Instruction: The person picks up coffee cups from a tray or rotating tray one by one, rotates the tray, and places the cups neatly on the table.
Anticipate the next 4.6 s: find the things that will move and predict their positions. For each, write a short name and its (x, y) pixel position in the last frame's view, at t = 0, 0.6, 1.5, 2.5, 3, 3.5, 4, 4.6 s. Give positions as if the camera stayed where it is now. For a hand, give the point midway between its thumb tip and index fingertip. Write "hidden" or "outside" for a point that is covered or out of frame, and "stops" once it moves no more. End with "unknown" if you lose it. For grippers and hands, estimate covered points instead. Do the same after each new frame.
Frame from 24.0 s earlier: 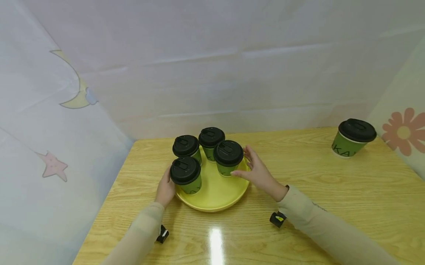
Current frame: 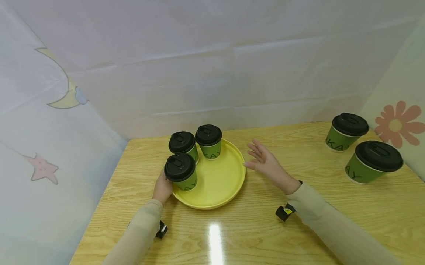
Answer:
green coffee cup with black lid: (209, 141) (209, 141) (209, 141) (209, 141) (209, 141) (209, 141) (209, 141) (222, 147)

